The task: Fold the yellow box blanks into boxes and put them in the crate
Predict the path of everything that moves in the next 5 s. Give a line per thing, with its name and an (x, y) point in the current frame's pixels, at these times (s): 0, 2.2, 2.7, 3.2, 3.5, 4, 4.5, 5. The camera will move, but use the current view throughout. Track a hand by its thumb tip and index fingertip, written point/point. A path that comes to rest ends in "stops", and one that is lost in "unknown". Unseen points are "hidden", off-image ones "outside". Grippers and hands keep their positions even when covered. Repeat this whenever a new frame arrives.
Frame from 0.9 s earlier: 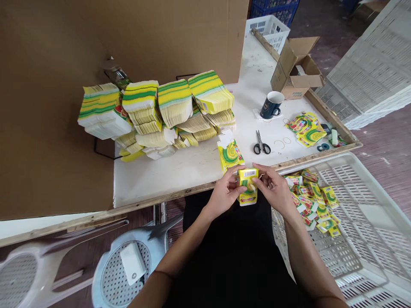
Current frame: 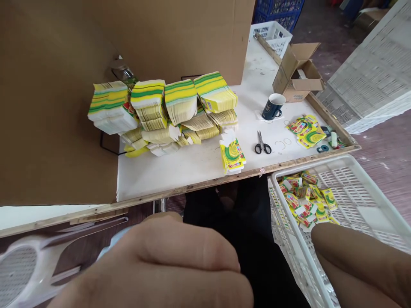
yellow box blank: (232, 151) (232, 151) (232, 151) (243, 156) (242, 167) (238, 169) (245, 173) (248, 188)

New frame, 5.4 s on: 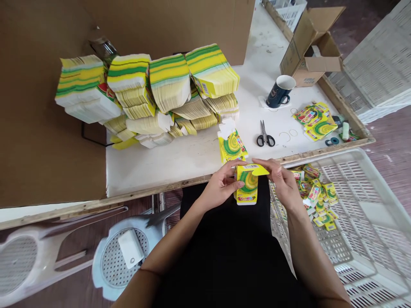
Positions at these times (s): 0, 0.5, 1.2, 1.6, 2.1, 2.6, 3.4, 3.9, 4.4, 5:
yellow box blank: (248, 182) (248, 180) (303, 172) hidden hidden hidden hidden hidden hidden hidden
yellow box blank: (232, 144) (232, 144) (235, 146) (244, 152) (238, 169) (240, 169) (247, 188) (244, 190) (245, 192) (250, 195)
left hand: (249, 185)/(247, 166) (253, 185)/(251, 161) (246, 166)/(243, 144) (241, 175)/(250, 168) (231, 171)/(246, 164) (239, 170)/(234, 158) (248, 193)/(244, 163) (245, 190)/(250, 172) (249, 192)/(253, 173) (254, 192)/(256, 172)
right hand: (265, 168)/(251, 164) (252, 174)/(254, 161) (299, 164)/(305, 156) (260, 159)/(257, 162) (246, 175)/(249, 170) (244, 173)/(246, 175) (258, 177)/(256, 169) (247, 182)/(250, 171) (253, 182)/(252, 170) (255, 184)/(258, 174)

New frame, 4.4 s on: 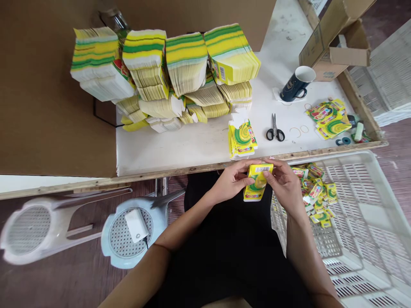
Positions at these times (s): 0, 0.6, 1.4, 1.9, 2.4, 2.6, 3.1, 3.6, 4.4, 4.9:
yellow box blank: (256, 181) (261, 184) (306, 178) hidden hidden hidden hidden hidden hidden hidden
yellow box blank: (242, 135) (242, 135) (241, 133) (266, 150) (255, 163) (252, 162) (258, 170) (259, 180) (263, 181) hidden
left hand: (260, 182)/(265, 164) (265, 182)/(268, 164) (256, 165)/(258, 147) (254, 178)/(265, 172) (253, 172)/(264, 164) (254, 165)/(257, 164) (258, 175)/(256, 158) (259, 179)/(263, 162) (265, 179)/(266, 161) (251, 158)/(253, 144)
right hand: (263, 172)/(263, 161) (265, 175)/(269, 166) (308, 168)/(308, 163) (272, 158)/(275, 155) (261, 170)/(263, 167) (259, 170)/(259, 169) (263, 171)/(265, 157) (277, 168)/(266, 164) (268, 170)/(268, 161) (306, 168)/(312, 162)

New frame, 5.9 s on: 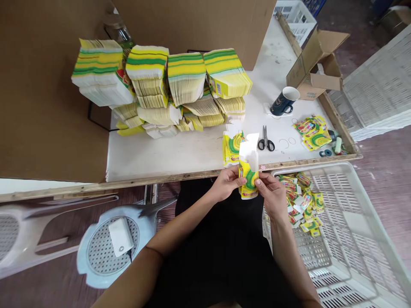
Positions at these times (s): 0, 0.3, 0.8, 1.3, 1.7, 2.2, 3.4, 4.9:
yellow box blank: (249, 169) (252, 168) (253, 187) (254, 184) (253, 187) (265, 185) hidden hidden
yellow box blank: (232, 146) (232, 146) (232, 146) (232, 146) (232, 146) (232, 146) (250, 165) (248, 164)
left hand: (249, 179)/(252, 176) (250, 176)/(242, 155) (252, 190)/(250, 168) (252, 186)/(258, 169) (255, 189)/(255, 168) (259, 183)/(263, 165) (246, 172)/(251, 158) (248, 173)/(238, 155)
right hand: (255, 178)/(254, 175) (254, 175)/(259, 170) (262, 178)/(258, 181) (257, 181)/(256, 169) (255, 176)/(255, 167) (278, 175)/(277, 170) (259, 172)/(262, 167) (255, 173)/(260, 166)

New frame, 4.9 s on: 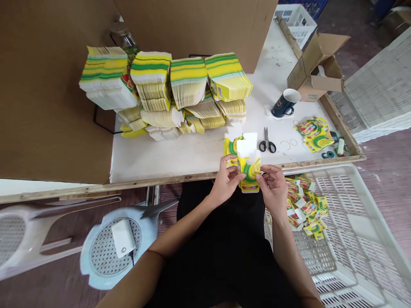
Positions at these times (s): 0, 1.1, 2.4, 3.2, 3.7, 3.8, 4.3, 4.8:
yellow box blank: (249, 166) (254, 187) hidden hidden hidden hidden hidden hidden
yellow box blank: (232, 145) (232, 145) (236, 147) (252, 171) (249, 172) (249, 168) (247, 169) (251, 180)
left hand: (249, 174)/(239, 157) (254, 187)/(259, 170) (244, 168)/(247, 152) (250, 176)/(262, 167) (253, 181)/(258, 168) (251, 177)/(254, 165) (250, 171)/(244, 165) (251, 182)/(251, 166)
right hand: (256, 174)/(261, 168) (255, 181)/(259, 172) (306, 179)/(315, 173) (259, 176)/(262, 170) (257, 175)/(257, 169) (255, 174)/(255, 170) (251, 174)/(253, 177) (258, 178)/(261, 166)

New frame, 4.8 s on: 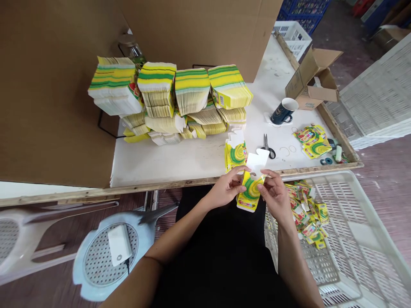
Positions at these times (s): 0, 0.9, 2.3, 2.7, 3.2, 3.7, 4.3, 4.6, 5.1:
yellow box blank: (252, 186) (255, 196) hidden hidden hidden hidden hidden hidden hidden
yellow box blank: (236, 152) (236, 152) (239, 156) (268, 169) (251, 181) (248, 179) (252, 188) (254, 196) (251, 191)
left hand: (251, 188)/(251, 172) (255, 195)/(256, 173) (239, 174)/(242, 166) (244, 188)/(256, 181) (251, 192)/(259, 176) (247, 181)/(250, 174) (251, 189)/(249, 173) (252, 194)/(250, 173) (251, 190)/(254, 175)
right hand: (258, 184)/(261, 172) (273, 178)/(272, 169) (283, 181)/(283, 182) (265, 177)/(271, 175) (253, 183)/(254, 178) (254, 184)/(254, 180) (258, 185)/(260, 172) (262, 184)/(257, 189) (256, 188)/(257, 175)

